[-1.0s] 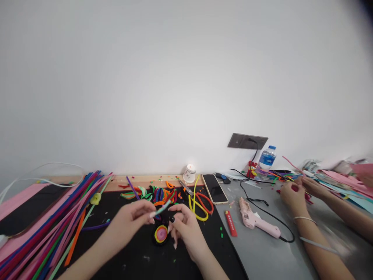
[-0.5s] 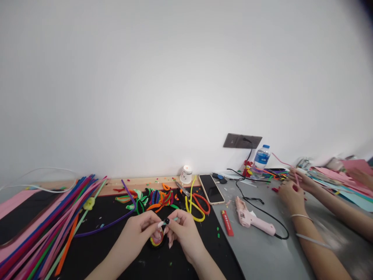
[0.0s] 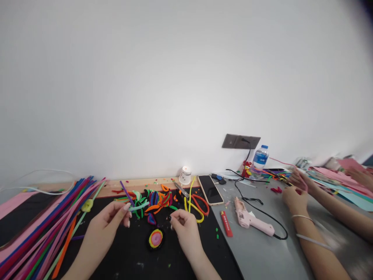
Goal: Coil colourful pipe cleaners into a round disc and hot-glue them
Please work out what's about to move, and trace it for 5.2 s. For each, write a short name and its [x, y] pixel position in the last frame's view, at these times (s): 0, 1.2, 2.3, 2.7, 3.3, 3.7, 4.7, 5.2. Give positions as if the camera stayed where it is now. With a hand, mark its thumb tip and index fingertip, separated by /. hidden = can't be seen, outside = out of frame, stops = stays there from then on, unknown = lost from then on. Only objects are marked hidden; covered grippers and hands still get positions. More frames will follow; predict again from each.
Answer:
multicoloured coiled pipe cleaner disc: [156, 239] [157, 238] [159, 226] [158, 226] [149, 225] [152, 227] [154, 236] [156, 243]
short mint-green pipe cleaner: [137, 208] [134, 224] [127, 256] hidden hidden hidden hidden [137, 247]
pink hot glue gun: [248, 219] [248, 219] [248, 219] [248, 219] [248, 219] [248, 218] [223, 208] [190, 226]
left hand: [131, 205]/[128, 216] [133, 215]/[131, 209] [148, 225]/[147, 229] [155, 229]/[153, 220] [150, 226]/[147, 214] [154, 231]/[152, 226] [157, 238]/[158, 238] [159, 245]/[158, 247]
right hand: [171, 216]/[170, 222] [163, 232]/[165, 228] [163, 221]/[169, 219] [160, 223]/[168, 220] [200, 215]/[199, 212] [263, 232]/[251, 212] [218, 218]/[216, 219] [188, 241]/[185, 229]

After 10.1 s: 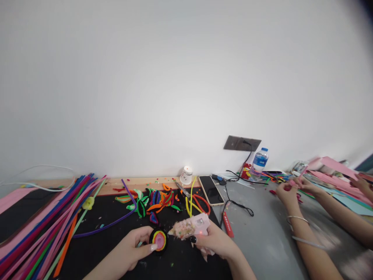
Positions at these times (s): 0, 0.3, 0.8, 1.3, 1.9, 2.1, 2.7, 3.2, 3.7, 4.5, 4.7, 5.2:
multicoloured coiled pipe cleaner disc: [159, 240] [159, 243] [158, 238] [157, 236] [158, 237] [158, 235] [157, 230] [157, 232] [160, 241] stops
pink hot glue gun: [194, 227] [193, 227] [193, 229] [192, 232] [194, 227] [193, 228] [191, 231] [194, 226] [195, 223] [196, 219] [207, 212] [251, 209]
left hand: [161, 243]/[158, 245] [162, 244]/[158, 247] [160, 240]/[158, 243] [159, 239]/[159, 241] [160, 239]/[156, 242] [160, 237]/[158, 240] [159, 232]/[156, 237] [160, 234]/[159, 237] [162, 244]/[158, 248] [162, 248]/[161, 251] [162, 249]/[161, 248] [161, 246]/[159, 246]
right hand: [192, 241]/[188, 232] [192, 240]/[188, 231] [193, 243]/[187, 233] [194, 247]/[189, 238] [192, 241]/[189, 234] [192, 243]/[187, 235] [192, 246]/[189, 239] [193, 241]/[186, 231] [191, 236]/[187, 225] [193, 233]/[189, 223] [207, 225]/[201, 213] [249, 216]/[251, 212]

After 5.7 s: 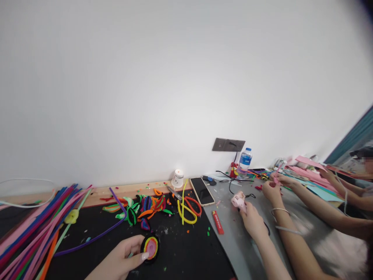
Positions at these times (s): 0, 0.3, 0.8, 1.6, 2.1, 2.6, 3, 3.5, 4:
multicoloured coiled pipe cleaner disc: [151, 248] [151, 248] [145, 226] [139, 205] [134, 208] [140, 211] [139, 211] [139, 210] [142, 212]
short mint-green pipe cleaner: hidden hidden [118, 267] [145, 227] [151, 222] [151, 225] [148, 231] [150, 224] [160, 205]
left hand: [151, 252]/[150, 253] [149, 252]/[152, 251] [148, 230]/[148, 225] [143, 213]/[138, 210] [135, 213]/[134, 210] [140, 216]/[141, 211] [139, 215]/[140, 210] [140, 214]/[141, 208] [144, 217]/[139, 215]
right hand: [244, 209]/[243, 205] [243, 211]/[240, 204] [221, 208]/[217, 204] [149, 239]/[149, 227] [160, 225]/[156, 221] [155, 230]/[153, 227] [156, 232]/[155, 235] [155, 220]/[155, 222] [166, 206]/[168, 207]

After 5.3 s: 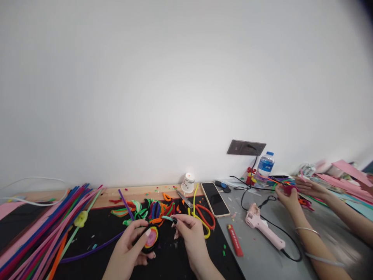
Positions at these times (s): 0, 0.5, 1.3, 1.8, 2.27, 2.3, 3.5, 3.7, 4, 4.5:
multicoloured coiled pipe cleaner disc: [150, 237] [154, 239] [158, 244] [158, 244] [157, 244] [157, 244] [157, 243] [157, 244] [156, 241] [155, 239]
short mint-green pipe cleaner: [169, 219] [168, 219] [164, 228] [164, 229] [165, 229] [165, 230] [164, 231] [163, 231] [164, 226] [161, 226]
left hand: [155, 228]/[146, 224] [155, 232]/[151, 229] [157, 237]/[154, 233] [154, 237]/[153, 233] [155, 239]/[154, 241] [155, 239]/[154, 241] [153, 238]/[155, 235] [153, 238]/[155, 236] [152, 237]/[153, 234] [151, 234]/[151, 231]
right hand: [174, 220]/[171, 219] [174, 219]/[172, 220] [170, 224]/[170, 227] [171, 226]/[171, 230] [174, 226]/[173, 232] [174, 227]/[172, 232] [172, 231]/[164, 231] [172, 231]/[164, 231] [173, 226]/[168, 223] [173, 228]/[168, 229]

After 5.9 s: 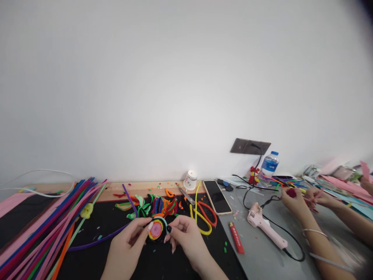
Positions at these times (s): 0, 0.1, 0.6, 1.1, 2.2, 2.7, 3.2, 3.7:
right hand: [167, 227]/[170, 231] [166, 228]/[170, 231] [166, 235]/[170, 232] [164, 236]/[168, 232] [165, 236]/[165, 241] [164, 236]/[164, 241] [166, 232]/[166, 241] [166, 231]/[166, 239]

